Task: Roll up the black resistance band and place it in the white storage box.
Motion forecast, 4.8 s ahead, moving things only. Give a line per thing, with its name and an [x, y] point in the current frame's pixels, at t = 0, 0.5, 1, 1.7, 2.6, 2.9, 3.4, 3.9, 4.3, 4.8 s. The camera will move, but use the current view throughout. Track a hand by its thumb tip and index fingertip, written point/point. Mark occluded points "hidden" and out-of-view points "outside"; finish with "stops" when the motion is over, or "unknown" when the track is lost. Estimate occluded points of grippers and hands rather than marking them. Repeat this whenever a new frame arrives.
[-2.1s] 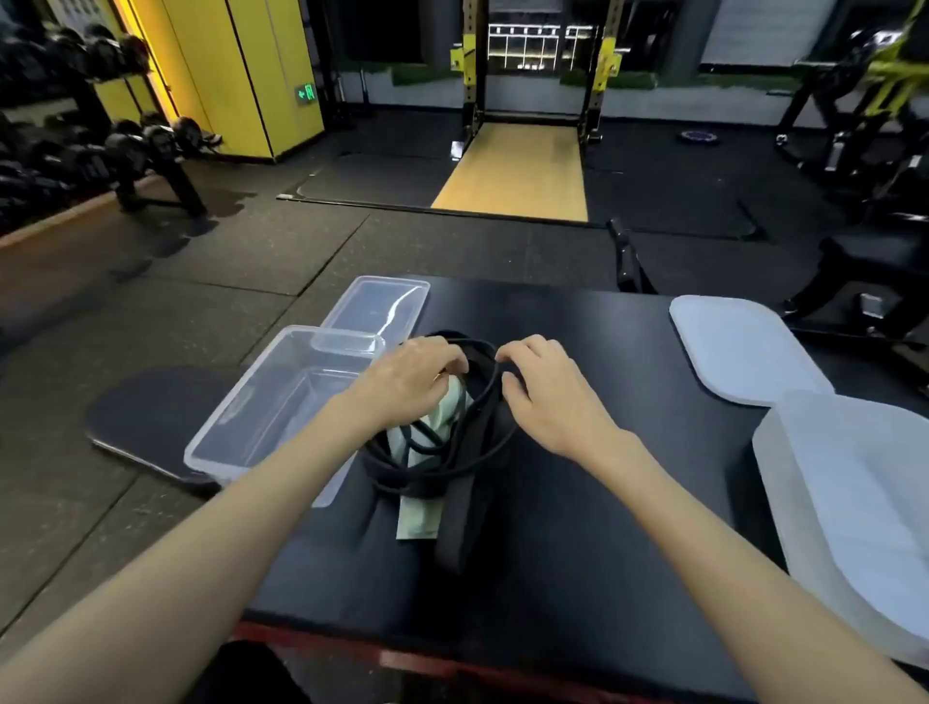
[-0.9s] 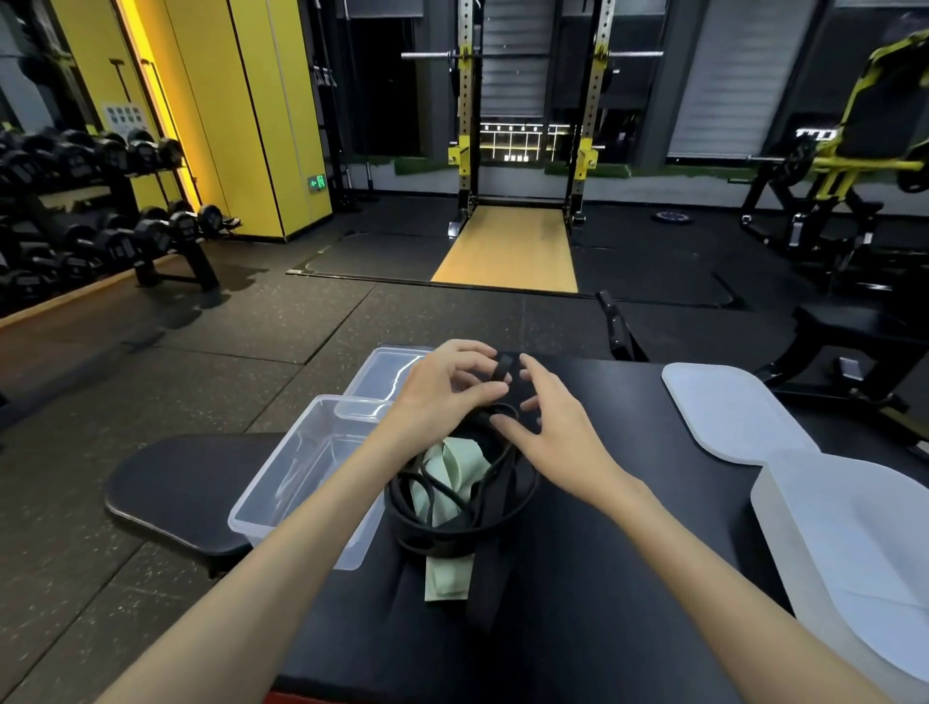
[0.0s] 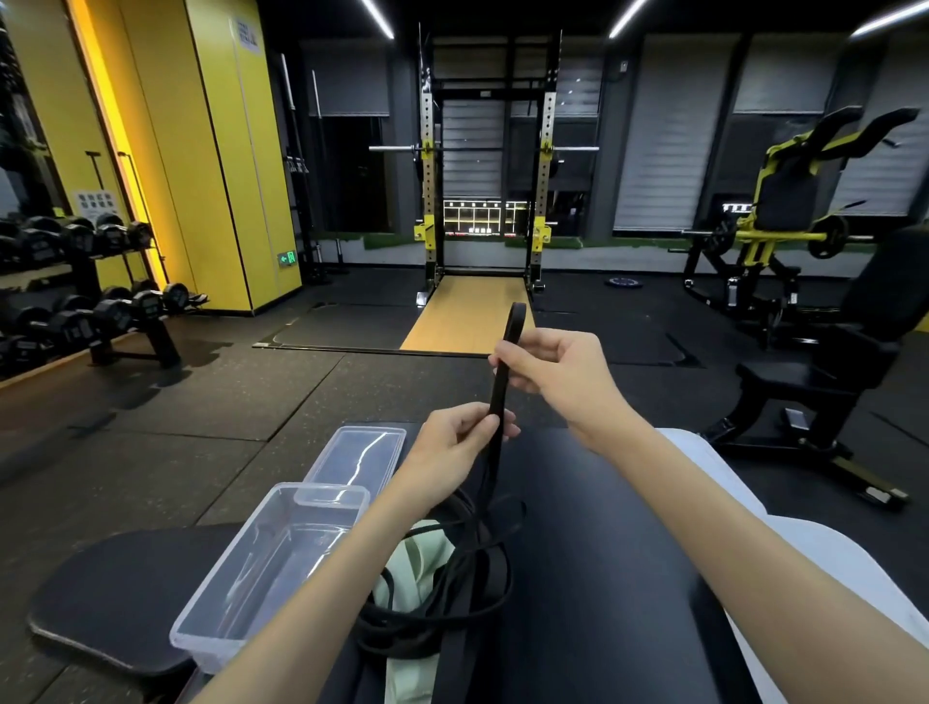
thin black resistance band: [489, 479] [512, 486] [522, 505] [519, 526] [536, 514] [545, 515] [578, 498] [572, 515] stops
left hand: [494, 418]/[514, 419] [527, 394]/[543, 398] [543, 458]/[545, 476] [533, 469]/[538, 495] [571, 440]/[569, 469] [565, 467]/[575, 491] [607, 415]/[616, 445] [603, 427]/[608, 459] [584, 468]/[593, 496] [581, 456]/[586, 480]
right hand: [501, 347]/[496, 344] [522, 379]/[519, 396] [551, 354]/[543, 359] [566, 380]/[552, 375] [559, 414]/[548, 423] [588, 375]/[577, 368] [592, 376]/[578, 374] [582, 386]/[575, 398] [601, 374]/[601, 371] [592, 372]/[588, 367]

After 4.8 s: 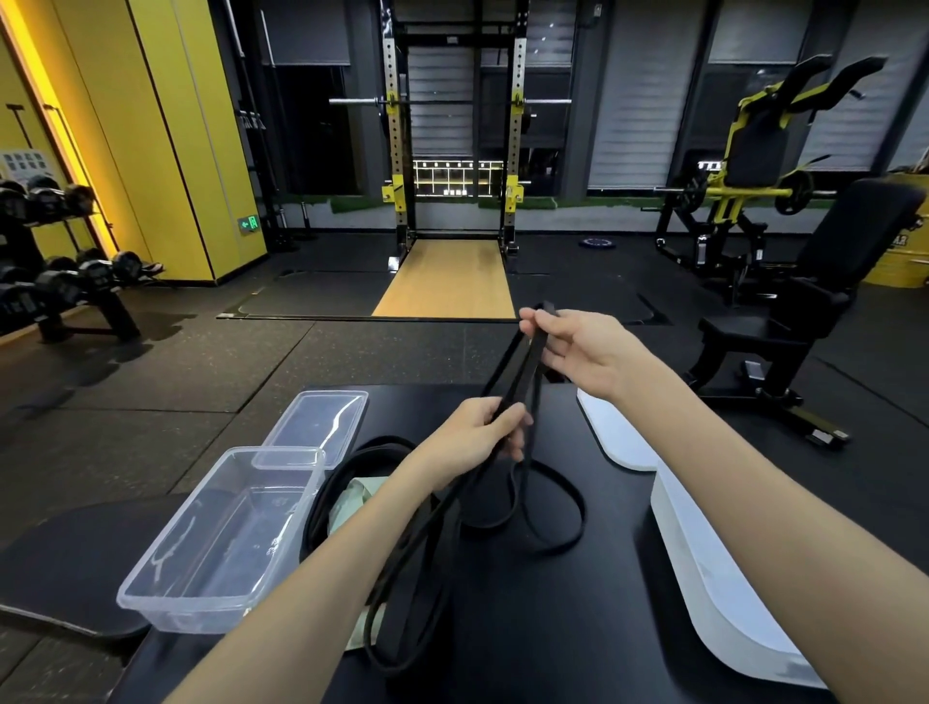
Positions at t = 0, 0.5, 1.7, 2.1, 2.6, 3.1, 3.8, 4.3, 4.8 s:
thin black resistance band: [514, 462] [518, 456] [527, 473] [525, 472] [530, 466] [539, 472] [549, 469] [561, 469] [543, 480]
left hand: [522, 404]/[528, 427] [519, 368]/[554, 389] [525, 363]/[546, 401] [528, 342]/[543, 374] [509, 317]/[537, 337] [537, 396]/[556, 412] [544, 487]/[518, 435] [582, 510]/[576, 499] [579, 390]/[567, 393]
right hand: [533, 320]/[528, 315] [537, 313]/[522, 316] [532, 338]/[523, 357] [548, 384]/[516, 343] [530, 412]/[507, 409] [543, 380]/[526, 380] [555, 369]/[549, 376] [545, 375]/[550, 386] [530, 421]/[518, 428]

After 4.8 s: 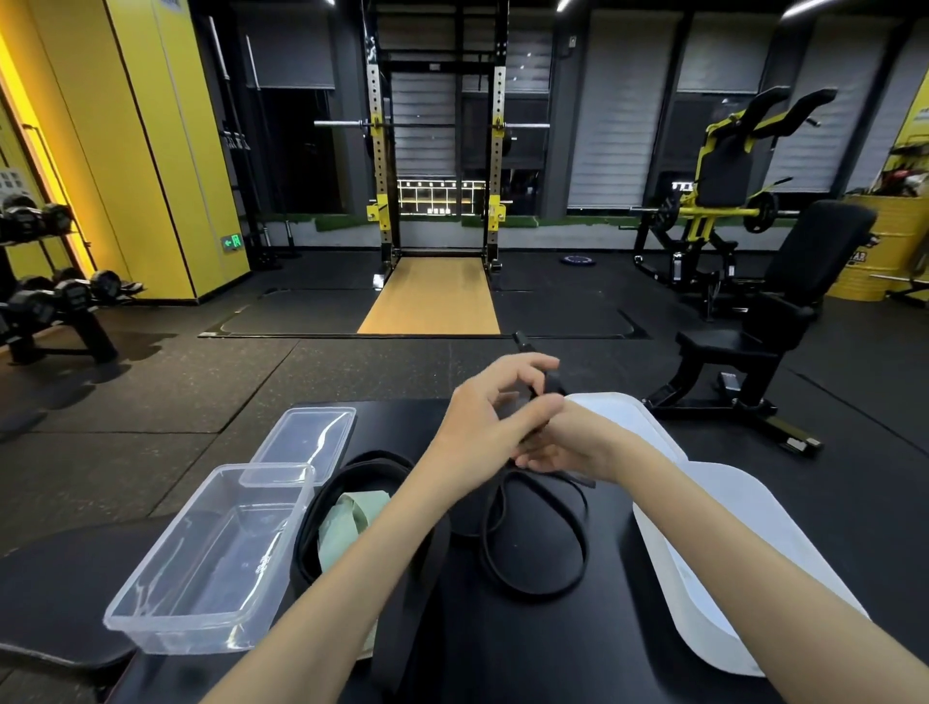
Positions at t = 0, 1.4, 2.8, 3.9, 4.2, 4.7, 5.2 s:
thin black resistance band: [528, 486] [531, 453] [525, 468] [508, 479] [509, 475] [523, 469] [505, 450]
left hand: [559, 399]/[549, 402] [530, 369]/[559, 398] [522, 402]/[549, 431] [504, 429]/[523, 456] [507, 406]/[527, 434] [523, 421]/[546, 450] [493, 368]/[523, 384]
right hand: [515, 431]/[504, 438] [526, 324]/[507, 336] [518, 345]/[504, 350] [498, 356]/[486, 362] [499, 367]/[484, 374] [501, 350]/[493, 358] [491, 289]/[477, 303]

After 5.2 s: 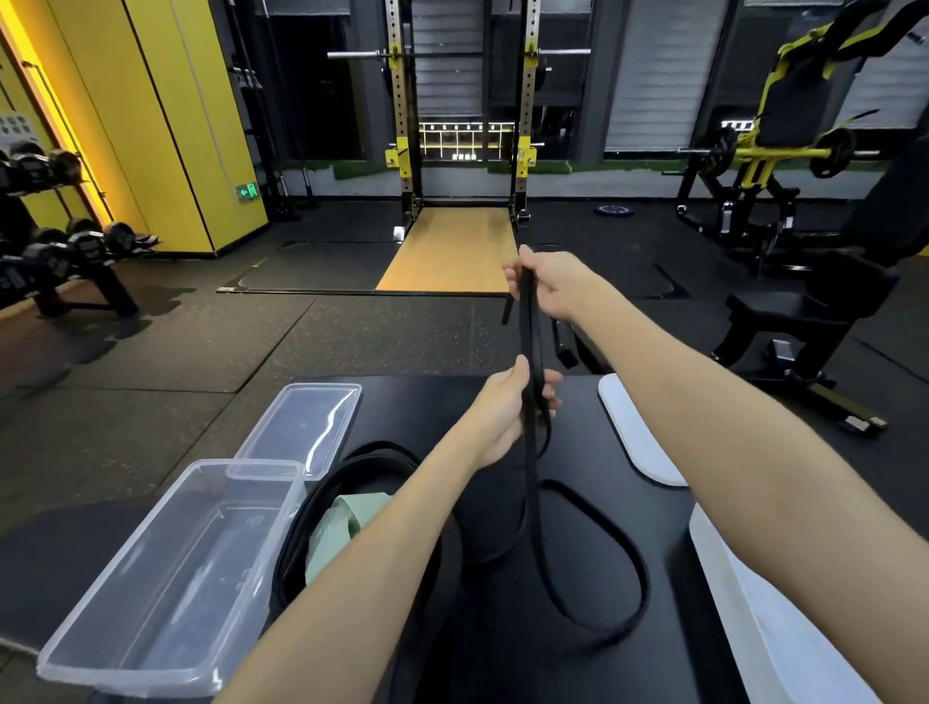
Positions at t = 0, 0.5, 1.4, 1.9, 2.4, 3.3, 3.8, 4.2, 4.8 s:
thin black resistance band: [533, 457] [528, 505] [540, 506] [539, 504] [540, 499] [539, 510] stops
left hand: [521, 356]/[560, 379] [516, 432]/[552, 451] [525, 454]/[553, 467] [525, 455]/[552, 466] [522, 469]/[540, 475] [527, 451]/[533, 449] [529, 457]/[527, 457] [528, 463]/[568, 489] [526, 479]/[550, 501]
right hand: [521, 251]/[503, 269] [515, 404]/[501, 400] [531, 429]/[506, 449] [530, 440]/[510, 461] [528, 438]/[503, 450] [518, 432]/[511, 443] [512, 436]/[505, 440] [515, 421]/[499, 422] [523, 418]/[509, 428]

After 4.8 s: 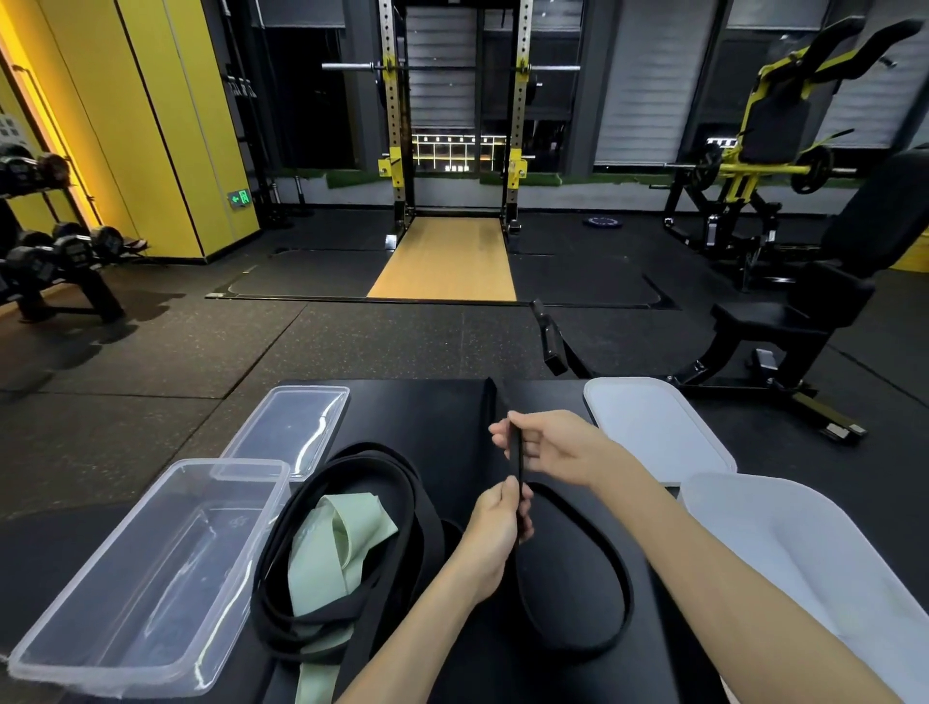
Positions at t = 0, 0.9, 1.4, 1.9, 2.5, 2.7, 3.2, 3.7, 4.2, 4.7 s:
thin black resistance band: [521, 508] [515, 499] [511, 493] [508, 495] [510, 505] [506, 509] [508, 518] [508, 515] [511, 527] [508, 530]
left hand: [510, 477]/[532, 499] [511, 471]/[532, 491] [503, 469]/[525, 490] [497, 481]/[519, 502] [506, 483]/[531, 511] [502, 496]/[529, 509] [507, 486]/[526, 507] [500, 479]/[527, 504] [501, 503]/[541, 523] [497, 503]/[531, 539]
right hand: [508, 418]/[494, 428] [497, 429]/[478, 433] [507, 438]/[484, 459] [505, 437]/[490, 445] [504, 460]/[486, 468] [504, 460]/[482, 471] [491, 474]/[474, 496] [499, 469]/[476, 492] [507, 496]/[512, 510] [505, 499]/[515, 513]

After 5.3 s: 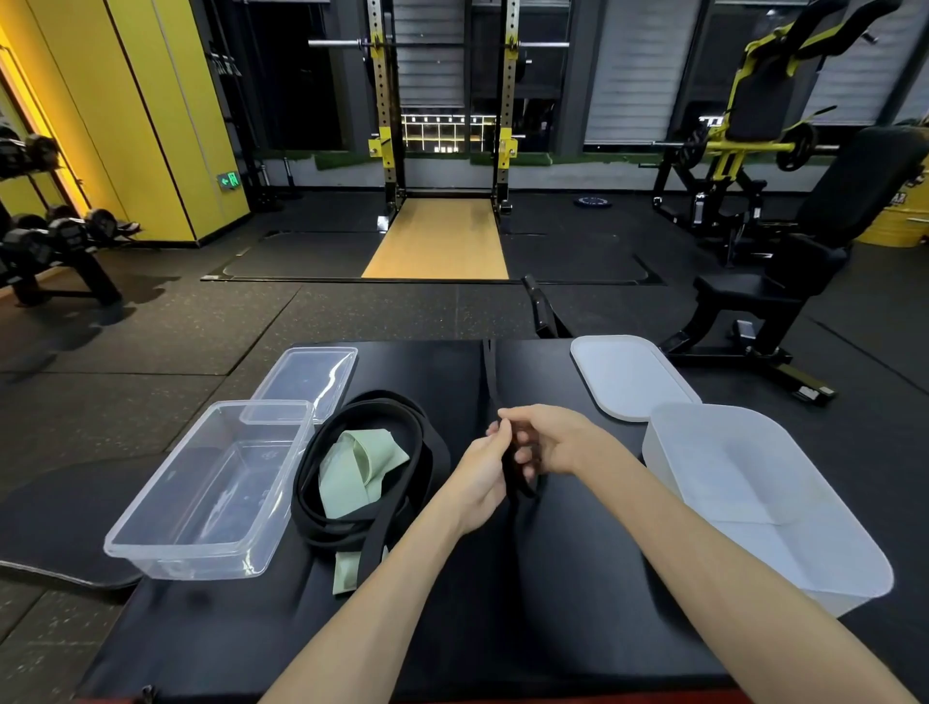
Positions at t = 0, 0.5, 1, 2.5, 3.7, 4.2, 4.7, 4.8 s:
thin black resistance band: [507, 438] [509, 436] [514, 439] [502, 475] [484, 468] [489, 479] [491, 489] [492, 492]
left hand: [508, 419]/[527, 445] [500, 426]/[527, 457] [510, 438]/[535, 472] [518, 492]/[531, 515] [484, 467]/[498, 486] [507, 493]/[498, 531] [527, 584]/[532, 564] [527, 581]/[527, 567]
right hand: [500, 413]/[497, 432] [497, 406]/[487, 424] [502, 385]/[488, 399] [492, 455]/[489, 473] [518, 552]/[510, 577] [544, 575]/[549, 591] [546, 597]/[533, 579] [542, 594]/[534, 570]

